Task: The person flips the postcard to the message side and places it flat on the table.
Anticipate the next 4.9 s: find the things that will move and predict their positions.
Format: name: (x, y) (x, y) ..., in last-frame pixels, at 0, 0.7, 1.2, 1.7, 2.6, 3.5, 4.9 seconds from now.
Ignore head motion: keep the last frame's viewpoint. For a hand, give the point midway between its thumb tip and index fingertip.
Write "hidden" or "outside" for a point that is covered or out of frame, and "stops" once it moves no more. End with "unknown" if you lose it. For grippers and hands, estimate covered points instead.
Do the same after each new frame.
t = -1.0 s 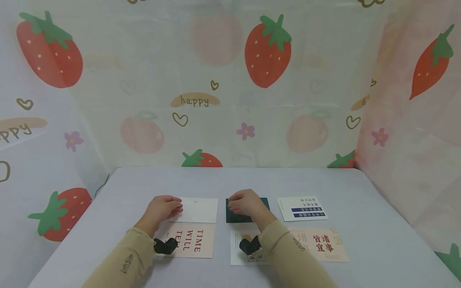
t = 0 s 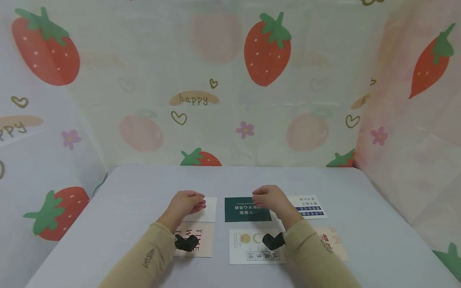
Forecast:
left hand: (203, 193) (214, 196) (218, 199) stops
right hand: (249, 192) (259, 195) (262, 198) (263, 199) (262, 200) stops

